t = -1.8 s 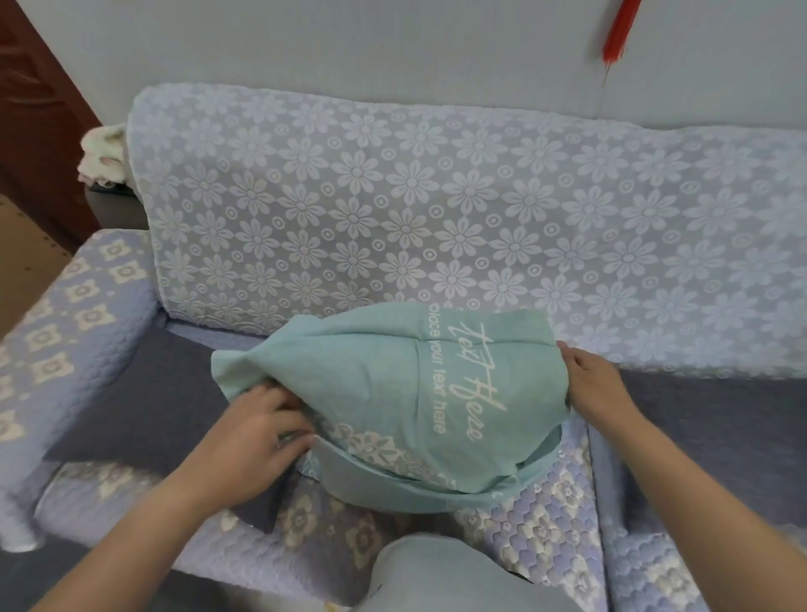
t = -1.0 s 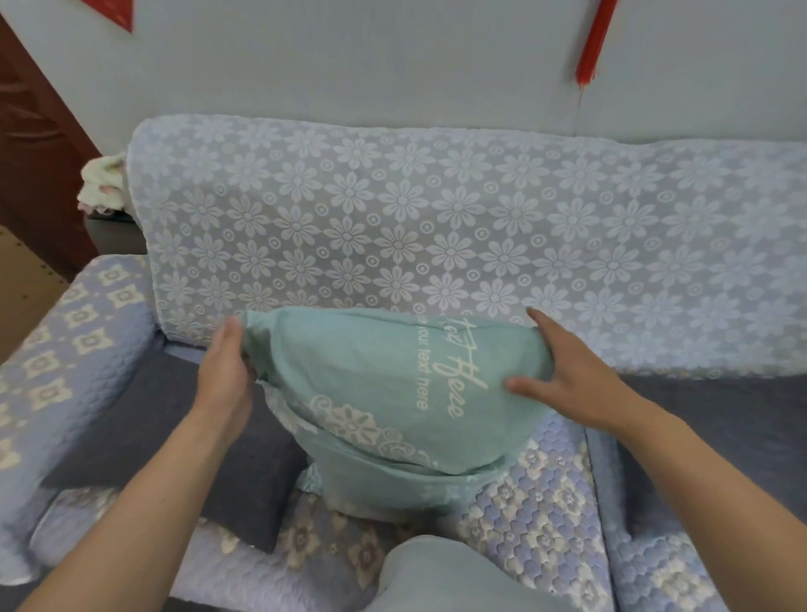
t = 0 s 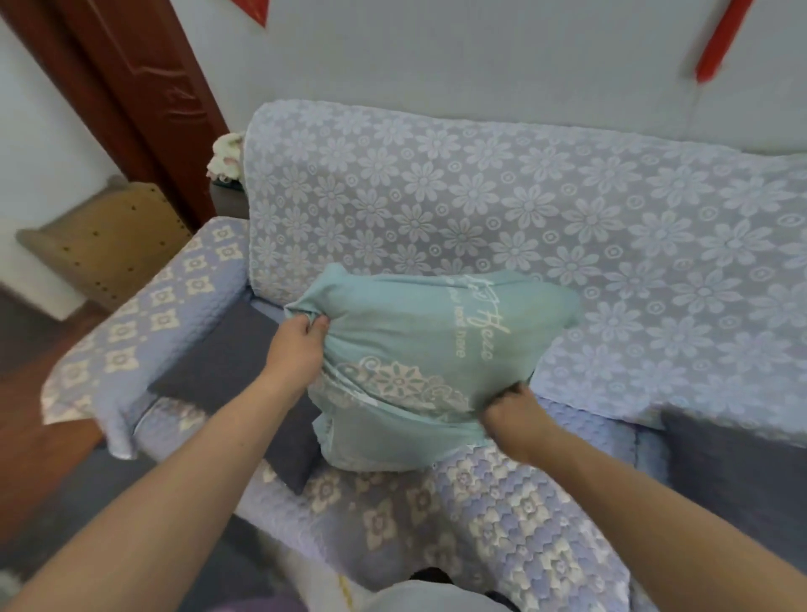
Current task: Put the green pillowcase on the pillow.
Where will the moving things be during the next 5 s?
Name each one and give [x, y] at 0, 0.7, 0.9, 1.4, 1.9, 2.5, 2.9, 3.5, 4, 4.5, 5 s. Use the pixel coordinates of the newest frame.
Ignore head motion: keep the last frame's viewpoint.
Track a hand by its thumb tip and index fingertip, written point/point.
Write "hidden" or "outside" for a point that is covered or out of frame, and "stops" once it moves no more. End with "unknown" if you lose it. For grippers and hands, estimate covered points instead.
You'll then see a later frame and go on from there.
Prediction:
pillow in green pillowcase: [416, 366] [553, 477] [568, 505] [511, 473] [494, 472] [491, 464] [484, 459] [492, 463] [489, 472] [445, 456] [433, 456]
left hand: [322, 313]/[317, 343] [536, 547]/[543, 547] [442, 489]/[437, 503] [413, 403]/[399, 402] [411, 432]/[407, 414] [449, 427]/[448, 409] [478, 440]/[477, 417] [450, 406]/[447, 386] [400, 405]/[405, 420] [346, 382]/[339, 394] [382, 418]/[380, 396]
right hand: [514, 450]/[503, 436] [692, 511]/[739, 513] [713, 592]/[738, 584] [636, 510]/[670, 527] [538, 470]/[554, 468] [541, 463]/[557, 452] [521, 459]/[534, 447] [584, 469]/[610, 457] [563, 497]/[584, 481] [560, 489]/[581, 479] [432, 444]/[438, 422]

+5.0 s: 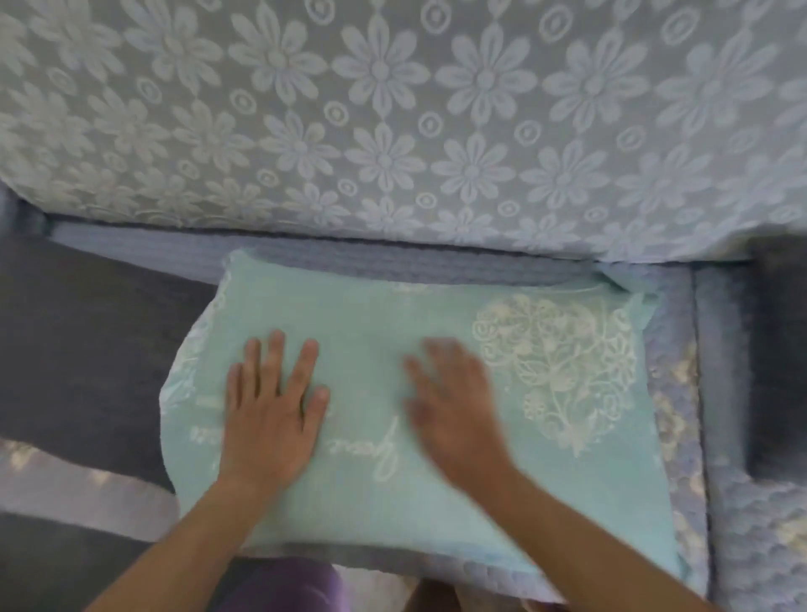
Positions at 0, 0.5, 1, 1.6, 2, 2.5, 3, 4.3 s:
pillow in green pillowcase: [422, 416] [426, 417] outside outside outside outside outside hidden
dark gray cushion: [779, 353] [779, 353] [779, 353] outside outside [670, 383] [508, 252] [492, 243]
dark gray cushion: [82, 353] [82, 353] [82, 353] [82, 353] [82, 353] [82, 353] [95, 366] [82, 222]
left hand: [317, 394]/[305, 351] [294, 373]/[245, 386] outside/[735, 513] [793, 462]/[806, 480] outside [560, 385]/[556, 401] [133, 449]/[140, 471] [132, 147]/[132, 158]
right hand: [418, 409]/[417, 366] [576, 403]/[596, 419] outside outside outside [774, 400]/[720, 404] [408, 182]/[426, 183] [367, 212]/[388, 161]

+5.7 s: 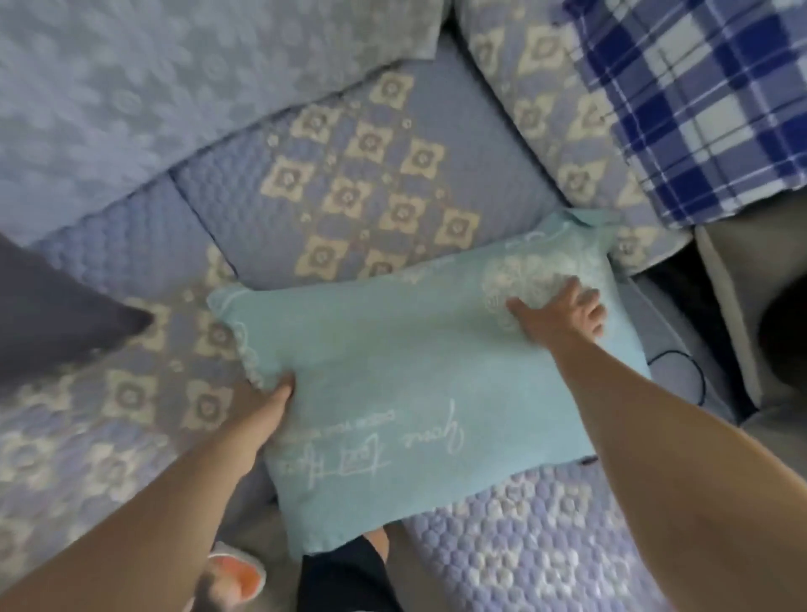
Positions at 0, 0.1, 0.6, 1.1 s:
pillow in green pillowcase: [435, 379] [436, 379] [324, 161] [270, 39]
left hand: [295, 370]/[280, 372] [296, 368]/[284, 369] [56, 254]/[53, 246] [134, 221]/[138, 219]
right hand: [511, 302]/[574, 285] [535, 290]/[601, 284] [551, 39]/[563, 67] [366, 43]/outside

